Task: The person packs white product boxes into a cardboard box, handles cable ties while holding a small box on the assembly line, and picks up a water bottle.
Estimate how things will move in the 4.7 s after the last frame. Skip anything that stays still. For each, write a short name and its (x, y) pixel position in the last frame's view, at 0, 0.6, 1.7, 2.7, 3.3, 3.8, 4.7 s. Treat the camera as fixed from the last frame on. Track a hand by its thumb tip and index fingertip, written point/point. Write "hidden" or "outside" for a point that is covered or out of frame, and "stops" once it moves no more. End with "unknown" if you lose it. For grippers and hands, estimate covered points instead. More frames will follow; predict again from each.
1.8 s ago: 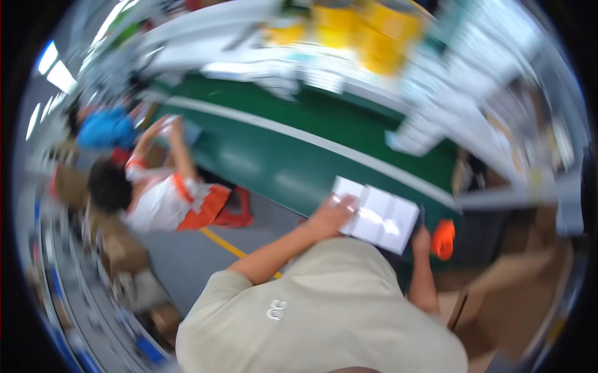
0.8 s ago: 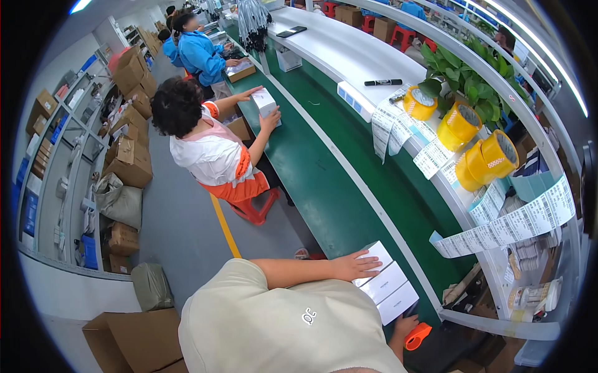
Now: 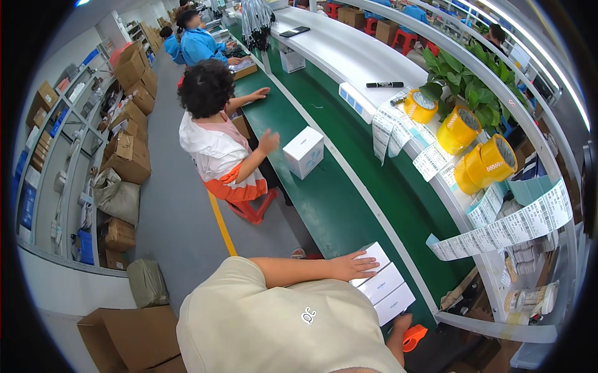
white product box: (304, 153) (304, 153) (350, 217) (356, 242) stops
left hand: (357, 280)/(375, 273) (359, 267)/(374, 254) (335, 230)/(335, 207) (337, 274)/(361, 255) (338, 274)/(362, 255) unknown

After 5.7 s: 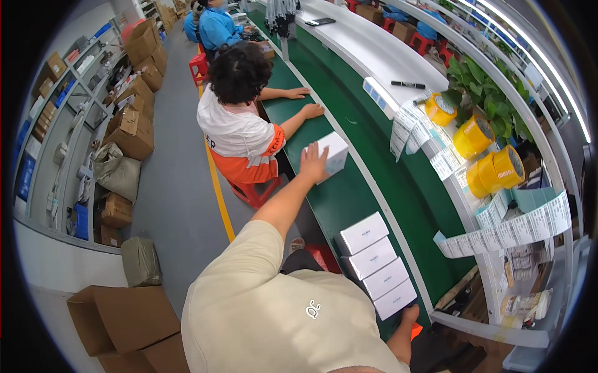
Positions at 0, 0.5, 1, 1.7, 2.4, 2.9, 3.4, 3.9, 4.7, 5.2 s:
white product box: (395, 299) (395, 299) (395, 299) (395, 299) (397, 297) (388, 329) outside outside outside outside
white product box: (386, 279) (386, 279) (386, 279) (386, 279) (389, 279) (381, 312) outside outside outside outside
white product box: (373, 258) (373, 258) (373, 258) (373, 258) (373, 258) (373, 282) outside outside outside outside
white product box: (364, 234) (364, 234) (364, 234) (364, 234) (362, 234) (366, 250) outside outside outside outside
white product box: (328, 156) (337, 172) (350, 206) (353, 208) (354, 212) (360, 222) (446, 348) outside outside (398, 369)
left hand: (327, 172)/(326, 146) (331, 184)/(332, 161) (342, 222)/(346, 200) (345, 216)/(345, 198) (354, 203)/(347, 207) (351, 217)/(349, 218) (421, 326)/(433, 317) outside outside/(422, 370) (400, 364)/(404, 355)
right hand: (408, 306)/(410, 306) (407, 312)/(409, 309) (407, 303)/(408, 303) (404, 304)/(404, 302) (410, 293)/(401, 295) (402, 335)/(402, 330) outside outside outside outside

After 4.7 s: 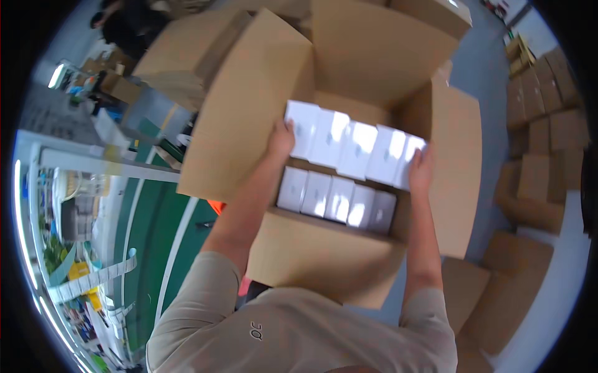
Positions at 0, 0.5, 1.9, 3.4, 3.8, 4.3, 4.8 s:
white product box: (411, 162) (392, 174) hidden hidden hidden hidden hidden
white product box: (386, 156) (370, 167) hidden hidden hidden hidden hidden
white product box: (357, 150) (348, 161) hidden hidden hidden hidden hidden
white product box: (329, 139) (325, 153) hidden hidden hidden hidden hidden
white product box: (301, 130) (302, 151) hidden hidden hidden hidden hidden
left hand: (290, 120)/(284, 123) (301, 145)/(292, 144) (314, 330)/(314, 329) (312, 339)/(314, 338) stops
right hand: (419, 150)/(431, 141) (385, 165)/(401, 154) (297, 192)/(299, 174) (292, 187)/(296, 165) unknown

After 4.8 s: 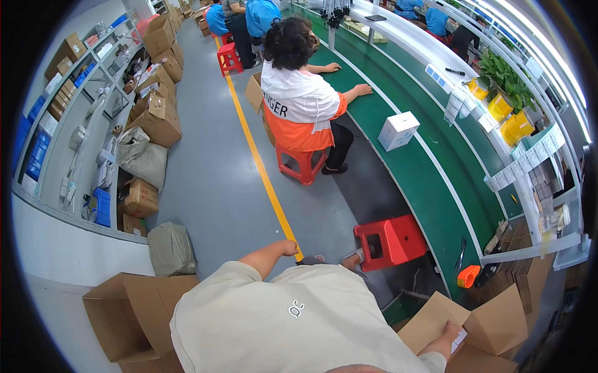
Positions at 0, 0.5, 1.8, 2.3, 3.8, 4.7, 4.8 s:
white product box: (398, 131) (398, 131) (398, 131) (398, 131) (398, 131) (414, 166) (428, 184)
left hand: (299, 253)/(294, 251) (296, 256)/(291, 254) (298, 258)/(294, 256) (299, 258)/(294, 256) (387, 178)/(389, 174) (424, 166)/(425, 142) (438, 186)/(441, 162)
right hand: (449, 321)/(459, 328) (450, 321)/(458, 328) (450, 320)/(459, 327) (450, 320)/(459, 327) (437, 330)/(446, 338) (455, 271)/(459, 272) (455, 264)/(460, 266)

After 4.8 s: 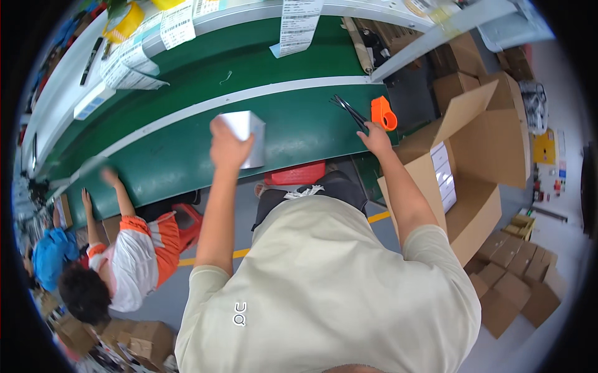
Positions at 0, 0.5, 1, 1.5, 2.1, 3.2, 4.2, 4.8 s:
white product box: (241, 139) (279, 132) (285, 133) stops
left hand: (251, 135)/(218, 116) (287, 129)/(261, 106) (294, 132)/(273, 105) (295, 133)/(272, 106) (299, 128)/(276, 101) unknown
right hand: (361, 132)/(366, 123) (346, 119)/(351, 115) (347, 119)/(350, 113) (351, 120)/(354, 115) (351, 114)/(353, 107) (350, 114)/(354, 113) (346, 114)/(344, 114) (353, 111)/(357, 112)

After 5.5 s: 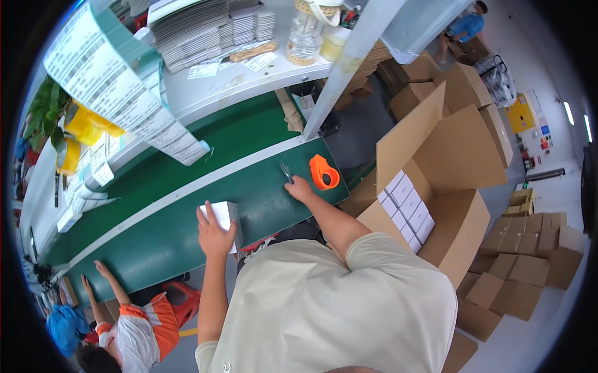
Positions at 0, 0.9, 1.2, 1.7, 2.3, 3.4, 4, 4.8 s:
bunch of black cable ties: (288, 174) (287, 170) (291, 170) (292, 183) (289, 186) (284, 182) (279, 186) (279, 186)
right hand: (289, 185)/(290, 184) (292, 178)/(289, 181) (294, 178)/(296, 172) (297, 173)/(299, 175) (292, 180)/(300, 175) (293, 188)/(296, 179) (291, 193)/(292, 183) (291, 193)/(290, 183)

